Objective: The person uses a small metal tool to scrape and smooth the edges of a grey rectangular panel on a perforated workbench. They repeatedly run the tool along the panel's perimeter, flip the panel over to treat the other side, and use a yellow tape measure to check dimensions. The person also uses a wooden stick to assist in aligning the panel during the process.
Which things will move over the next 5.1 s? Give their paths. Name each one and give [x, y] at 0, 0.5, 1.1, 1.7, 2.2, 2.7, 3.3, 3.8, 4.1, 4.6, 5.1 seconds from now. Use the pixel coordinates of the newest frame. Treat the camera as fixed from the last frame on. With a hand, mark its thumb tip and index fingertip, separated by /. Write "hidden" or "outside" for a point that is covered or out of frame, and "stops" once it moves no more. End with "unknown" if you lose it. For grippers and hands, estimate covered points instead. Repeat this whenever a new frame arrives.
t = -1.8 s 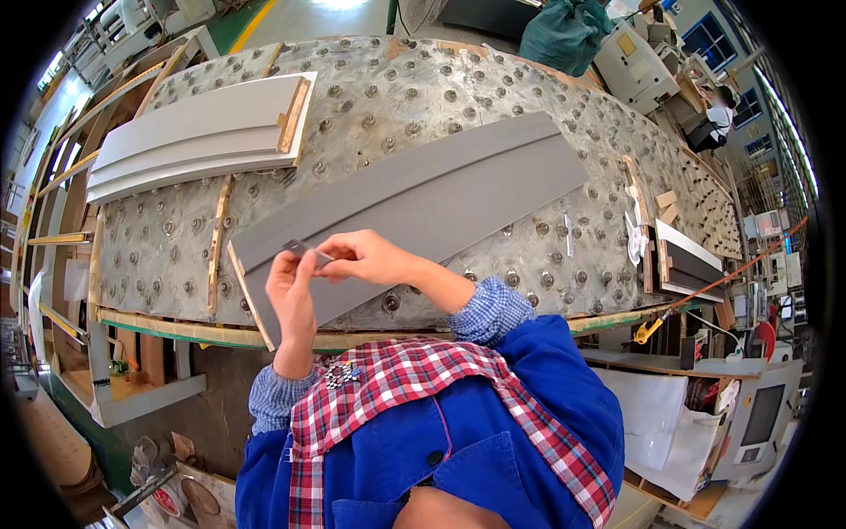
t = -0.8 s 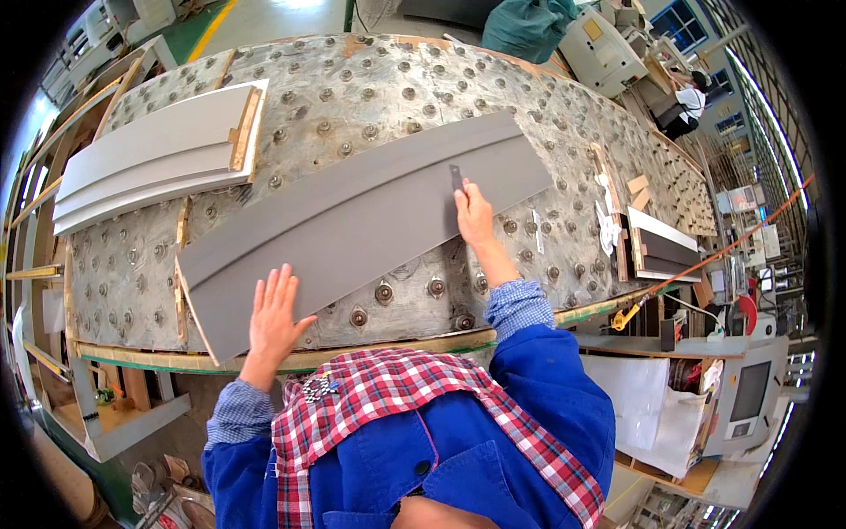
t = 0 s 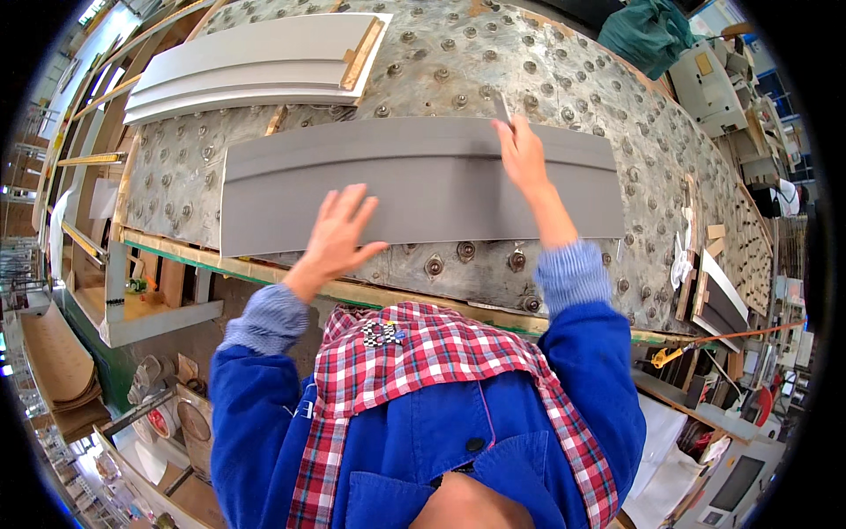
long grey ridged panel: [416, 181] [413, 174] [439, 197] [486, 189] [483, 180] [497, 191] [490, 198] [492, 197] [489, 196] [496, 193] [489, 194]
small flat metal scraper blade: [502, 110] [488, 86] [562, 121] [542, 120] [580, 246] [613, 260] [551, 242] [627, 242] [512, 246] [640, 250] [536, 244]
left hand: [383, 246]/[371, 199] [436, 244]/[423, 197] [431, 264]/[428, 232] [418, 182]/[414, 112] [406, 158]/[400, 108] [433, 183]/[432, 135] [449, 166]/[425, 118] [451, 167]/[428, 120] [448, 167]/[424, 120] [440, 165]/[420, 119] [437, 166]/[416, 120]
right hand: [500, 125]/[504, 128] [486, 94]/[497, 100] [536, 125]/[555, 141] [529, 126]/[545, 135] [572, 252]/[571, 243] [605, 263]/[607, 258] [552, 253]/[554, 240] [626, 251]/[629, 244] [514, 258]/[521, 240] [637, 252]/[638, 250] [538, 254]/[544, 239]

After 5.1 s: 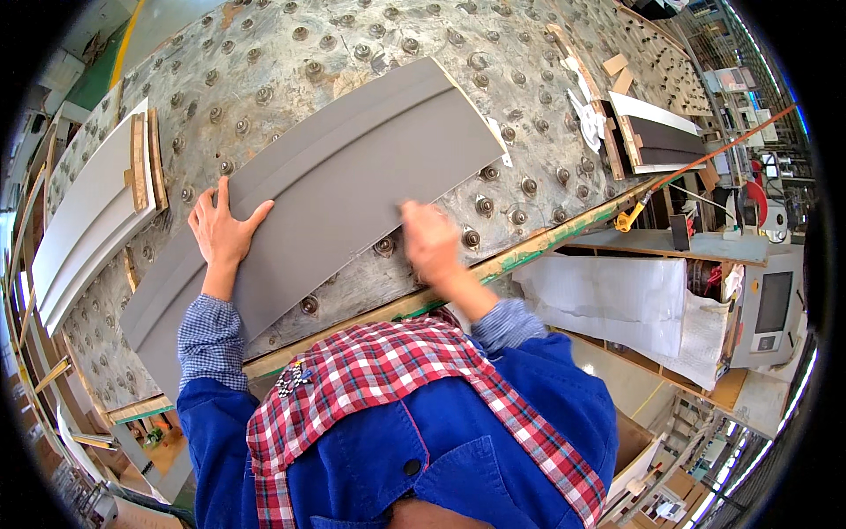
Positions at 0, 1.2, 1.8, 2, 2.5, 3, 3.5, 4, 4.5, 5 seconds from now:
long grey ridged panel: [324, 198] [327, 193] [325, 197] [323, 198] [328, 200] [331, 195] [326, 198] [319, 195] [304, 205] [303, 198]
small flat metal scraper blade: [402, 213] [529, 134] [341, 263] [432, 187] [479, 165] [516, 142] [506, 140] [496, 127] [314, 268] [467, 144]
left hand: [266, 205]/[223, 179] [261, 208]/[221, 179] [261, 210]/[221, 181] [259, 213]/[219, 183] [256, 214]/[217, 185] [253, 210]/[213, 183] [252, 212]/[213, 185] [267, 191]/[223, 168] [275, 180]/[227, 159] [171, 296]/[135, 273]
right hand: [410, 221]/[406, 204] [522, 145]/[522, 134] [353, 273]/[339, 256] [444, 196]/[438, 187] [486, 172]/[484, 162] [516, 148]/[518, 140] [511, 148]/[512, 139] [494, 137]/[493, 126] [324, 274]/[311, 260] [468, 154]/[471, 141]

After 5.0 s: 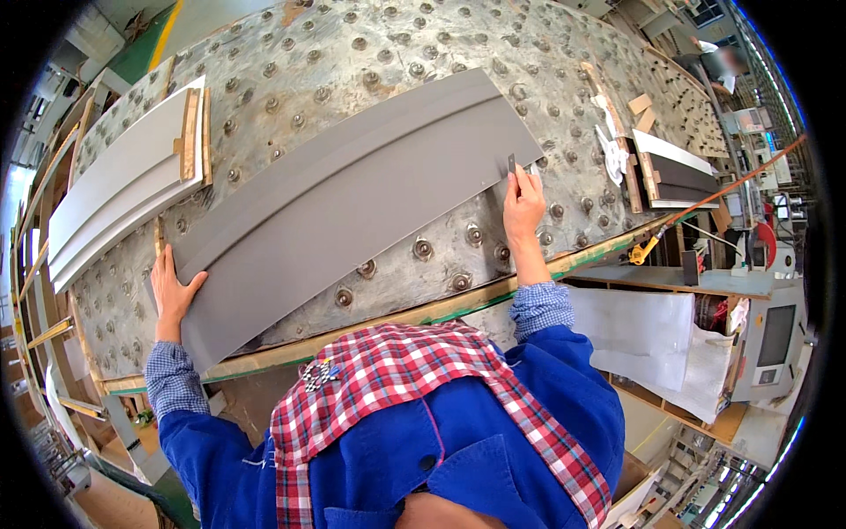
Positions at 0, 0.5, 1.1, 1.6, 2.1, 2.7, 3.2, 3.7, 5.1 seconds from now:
long grey ridged panel: [350, 198] [380, 179] [386, 173] [389, 169] [393, 164] [389, 163] [393, 160] [380, 168] [411, 160]
small flat metal scraper blade: [512, 167] [474, 177] [530, 145] [366, 262] [523, 129] [383, 242] [488, 156] [435, 182] [351, 300]
left hand: [204, 272]/[169, 242] [253, 241]/[212, 219] [276, 224]/[229, 205] unknown
right hand: [511, 176]/[515, 165] [482, 184]/[480, 173] [530, 155]/[530, 145] [375, 271]/[364, 255] [527, 134]/[528, 125] [395, 252]/[383, 237] [494, 159]/[492, 153] [440, 194]/[437, 182] [361, 303]/[348, 292]

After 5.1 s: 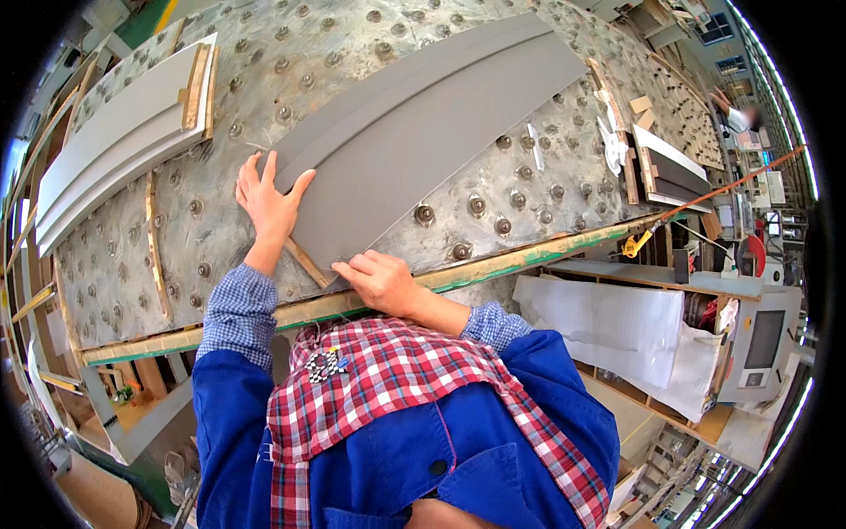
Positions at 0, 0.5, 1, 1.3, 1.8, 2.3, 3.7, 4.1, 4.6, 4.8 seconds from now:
long grey ridged panel: [412, 132] [417, 129] [419, 128] [411, 129] [401, 136] stops
small flat metal scraper blade: [342, 271] [495, 125] [349, 257] [450, 162] [433, 178] [341, 261] [383, 223] [343, 264] [356, 245] [395, 254]
right hand: [353, 275]/[340, 262] [498, 126]/[499, 119] [362, 264]/[352, 249] [454, 168]/[454, 159] [436, 189]/[432, 183] [355, 266]/[343, 254] [384, 240]/[379, 226] [353, 272]/[342, 259] [360, 266]/[350, 252] [333, 314]/[317, 305]

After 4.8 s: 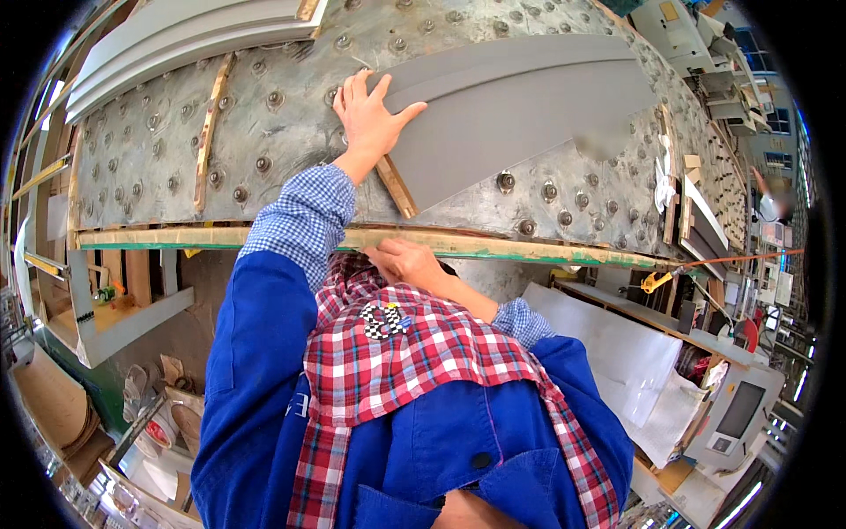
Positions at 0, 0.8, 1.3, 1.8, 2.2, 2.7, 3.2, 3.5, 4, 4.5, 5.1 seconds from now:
long grey ridged panel: [504, 106] [523, 99] [520, 85] [501, 74] [474, 83] [409, 100] [385, 105] [404, 168] [403, 177] [440, 173] [450, 177]
small flat metal scraper blade: [472, 210] [560, 275] [570, 267] [574, 200] [456, 133] [610, 121] [571, 97] [594, 197] [594, 215] [647, 178] [567, 107]
left hand: [421, 106]/[387, 77] [525, 172]/[518, 120] [516, 156]/[503, 89] [450, 63]/[427, 41] [378, 87]/[367, 67] [246, 131]/[241, 110] [236, 144]/[202, 105] [252, 167]/[216, 116] [507, 172]/[491, 117] [523, 243]/[541, 207] [497, 167]/[498, 120]
right hand: [388, 252]/[377, 236] [567, 280]/[576, 265] [580, 260]/[584, 255] [573, 192]/[568, 193] [450, 138]/[441, 137] [594, 113]/[588, 110] [570, 101]/[569, 100] [594, 194]/[589, 196] [592, 214]/[585, 218] [637, 178]/[631, 179] [596, 123]/[599, 117]

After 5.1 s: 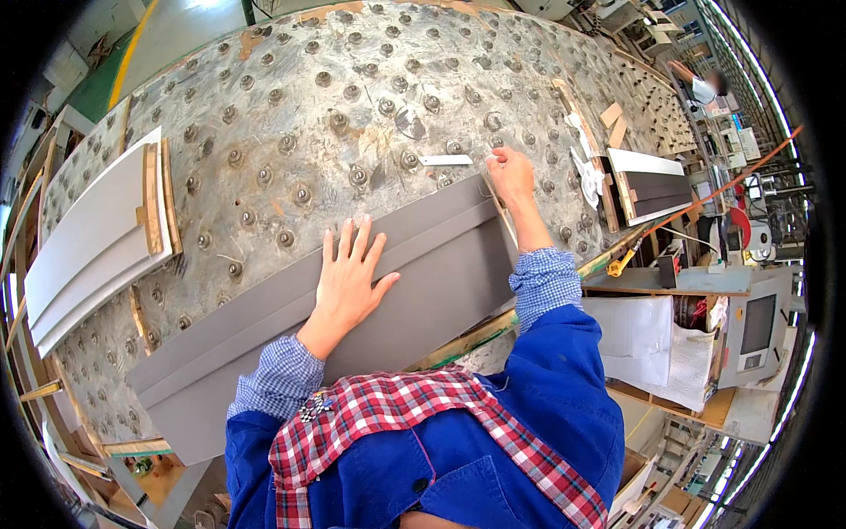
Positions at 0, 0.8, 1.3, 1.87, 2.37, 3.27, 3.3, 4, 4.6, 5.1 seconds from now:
small flat metal scraper blade: [452, 160] [448, 163] [454, 164] [468, 161] [404, 202] [467, 169] [461, 173] [500, 163] [494, 160] [503, 163]
left hand: [395, 279]/[378, 235] [399, 273]/[365, 228] [400, 280]/[370, 234] [400, 279]/[372, 236] [375, 269]/[359, 226] [360, 273]/[344, 229] [361, 273]/[345, 229] [353, 273]/[337, 231] stops
right hand: [486, 161]/[488, 152] [457, 170]/[463, 167] [465, 174]/[473, 169] [482, 167]/[480, 159] [412, 218]/[411, 211] [470, 182]/[469, 178] [464, 187]/[463, 183] [499, 173]/[499, 174] [496, 176]/[494, 174] [506, 175]/[506, 171]

